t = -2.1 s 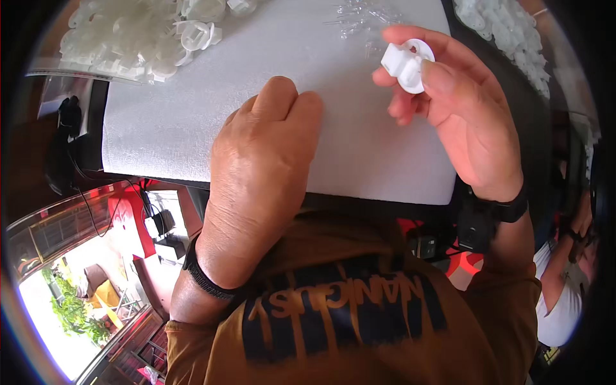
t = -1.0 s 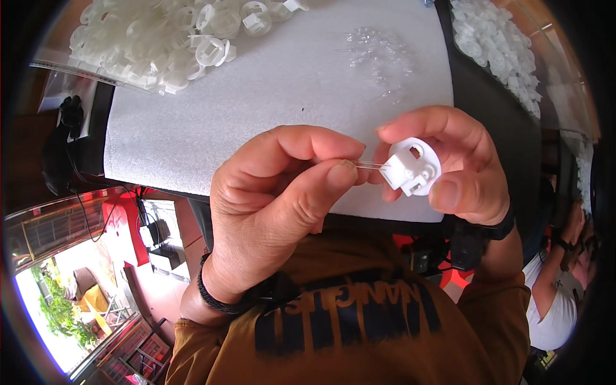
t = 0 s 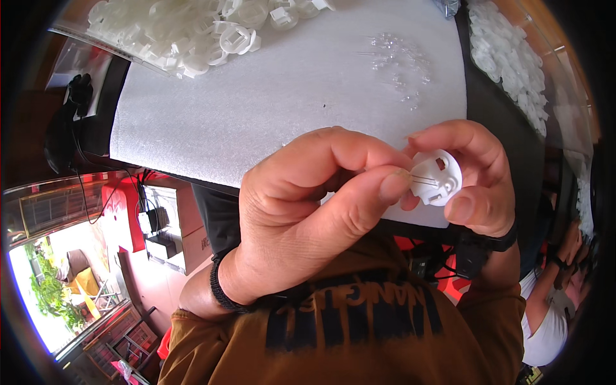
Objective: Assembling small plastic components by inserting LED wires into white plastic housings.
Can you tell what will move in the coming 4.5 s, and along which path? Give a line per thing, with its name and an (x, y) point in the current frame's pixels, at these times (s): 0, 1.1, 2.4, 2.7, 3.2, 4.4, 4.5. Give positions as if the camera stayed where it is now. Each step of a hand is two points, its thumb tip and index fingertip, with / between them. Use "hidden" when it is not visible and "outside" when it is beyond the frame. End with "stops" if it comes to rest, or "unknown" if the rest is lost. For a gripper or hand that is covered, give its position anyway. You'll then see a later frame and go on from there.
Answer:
white plastic housing: (435, 177) (427, 160) (407, 169) (406, 166) (396, 185) hidden hidden
clear LED with wire leads: (418, 179) (406, 173) (394, 175) (385, 174) hidden hidden hidden
left hand: (403, 177)/(398, 164) (385, 187)/(377, 172) (376, 185)/(372, 171) (366, 185)/(363, 168) (358, 191)/(364, 184) (227, 100)/(221, 70) (227, 97)/(221, 70)
right hand: (458, 208)/(406, 125) (433, 206)/(420, 126) (417, 206)/(397, 136) (414, 203)/(396, 132) (404, 230)/(381, 148) unknown

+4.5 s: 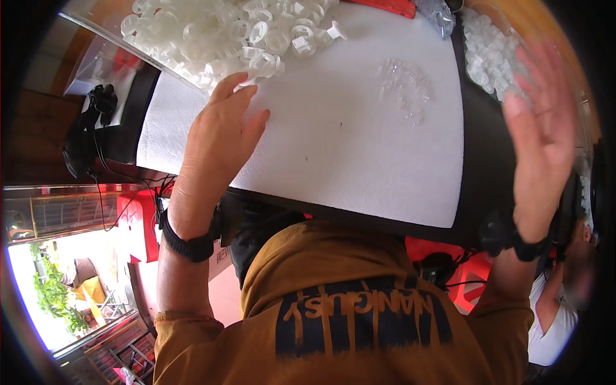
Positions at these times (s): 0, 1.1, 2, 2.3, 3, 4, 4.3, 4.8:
white plastic housing: hidden (414, 159) (412, 217) (408, 231) (411, 221) (425, 167) (424, 161) (425, 160)
left hand: (258, 115)/(252, 91) (387, 157)/(386, 149) (380, 144)/(394, 108) (371, 154)/(387, 130) (369, 135)/(386, 122) (350, 155)/(368, 145) (356, 158)/(372, 148) (350, 161)/(357, 149)
right hand: (516, 92)/(536, 47) (433, 165)/(407, 135) (425, 229)/(399, 210) (423, 245)/(396, 226) (426, 241)/(398, 217) (438, 175)/(409, 143) (438, 170)/(408, 139) unknown

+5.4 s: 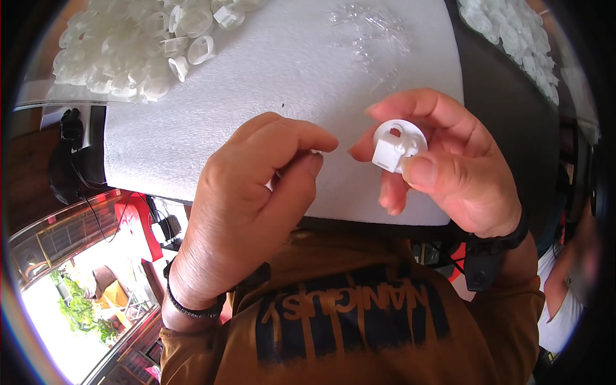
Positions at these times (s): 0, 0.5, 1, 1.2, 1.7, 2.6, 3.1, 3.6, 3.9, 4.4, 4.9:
white plastic housing: (398, 146) (400, 153) (399, 155) (399, 157) (401, 158) (402, 156) (397, 152) (391, 158) (391, 164) (385, 175) (374, 173)
clear LED with wire leads: (319, 153) (363, 165) (373, 159) (374, 161) (378, 164) (379, 167) (377, 163) (368, 169) (373, 175) hidden hidden
left hand: (299, 166)/(321, 147) (339, 168)/(342, 149) (344, 171)/(343, 146) (344, 173)/(345, 151) (346, 181)/(349, 161) (345, 187)/(351, 174) (347, 183)/(356, 160) (351, 185)/(348, 149) (350, 189)/(346, 172) (351, 184)/(355, 175) (343, 186)/(346, 179)
right hand: (418, 167)/(373, 106) (418, 174)/(375, 111) (428, 155)/(374, 112) (427, 163)/(376, 116) (431, 170)/(379, 117) (423, 197)/(402, 123) (418, 192)/(398, 123) (407, 195)/(387, 136) (407, 202)/(385, 142) (391, 220)/(370, 155) (385, 200)/(364, 149)

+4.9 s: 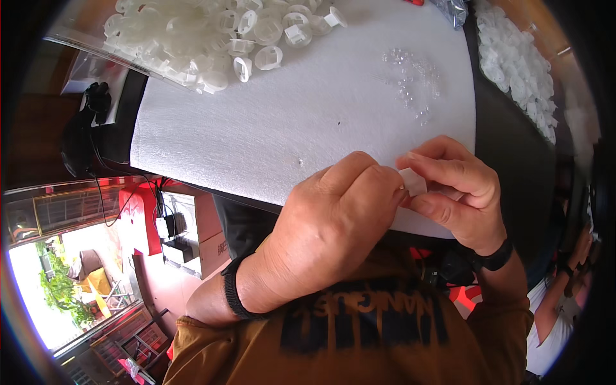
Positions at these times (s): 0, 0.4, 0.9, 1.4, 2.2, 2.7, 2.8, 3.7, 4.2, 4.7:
white plastic housing: (243, 68) (243, 68) (252, 81) (414, 168) (425, 200) (422, 211) (422, 211) (421, 209) (426, 207) (439, 182)
left hand: (384, 192)/(391, 184) (265, 112)/(258, 76) (254, 130)/(254, 97) (378, 211)/(397, 173) (384, 136)/(403, 98) (355, 159)/(380, 125) (351, 159)/(374, 130) (410, 116)/(416, 112) (356, 149)/(377, 136) (362, 179)/(368, 162)

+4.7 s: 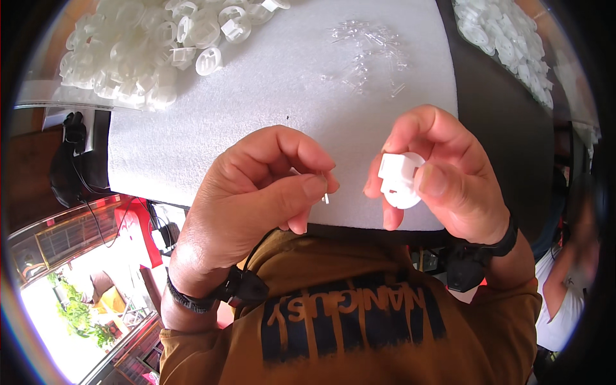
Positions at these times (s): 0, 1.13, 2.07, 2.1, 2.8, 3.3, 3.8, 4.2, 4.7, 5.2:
white plastic housing: (401, 179) (392, 169) (395, 176) (396, 177) (396, 179) (394, 179) (391, 177) (384, 173) (382, 170) (376, 185)
clear LED with wire leads: (325, 194) (363, 186) (368, 193) (369, 193) (376, 194) (375, 195) (373, 193) (369, 188) (363, 186) hidden
left hand: (313, 182)/(317, 162) (338, 183)/(334, 173) (350, 204)/(343, 180) (350, 204)/(344, 182) (355, 201)/(351, 193) (355, 203)/(349, 197) (355, 203)/(349, 201) (354, 199)/(348, 192) (346, 191)/(342, 185) (346, 206)/(347, 198)
right hand: (423, 174)/(384, 142) (421, 183)/(364, 136) (428, 185)/(364, 146) (428, 186)/(364, 147) (428, 189)/(367, 150) (424, 200)/(365, 143) (416, 214)/(369, 133) (406, 205)/(369, 136) (401, 204)/(367, 135) (392, 235)/(363, 152)

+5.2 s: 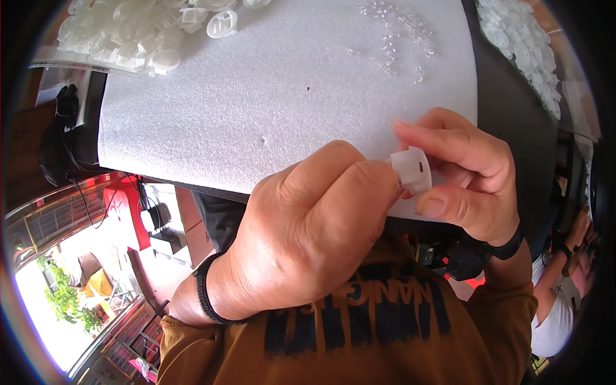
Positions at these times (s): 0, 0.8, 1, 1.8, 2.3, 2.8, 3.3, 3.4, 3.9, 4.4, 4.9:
white plastic housing: (411, 170) (478, 147) hidden hidden hidden hidden hidden hidden hidden hidden hidden
white plastic housing: (222, 24) (222, 24) (222, 24) (328, 48) (427, 126) (443, 197) (451, 183) (450, 163) (444, 133) (439, 136) (439, 140)
clear LED with wire leads: hidden hidden hidden hidden hidden hidden hidden hidden (354, 91) (390, 132) (418, 142)
left hand: (373, 191)/(378, 182) (331, 181)/(333, 138) (241, 110)/(237, 57) (275, 117)/(292, 79) (366, 163)/(389, 139) (329, 118)/(343, 72) (333, 69)/(342, 58) (334, 71)/(344, 61) (340, 92)/(354, 74) (370, 121)/(367, 108) (392, 128)/(383, 120)
right hand: (426, 225)/(396, 134) (498, 196)/(476, 88) unknown

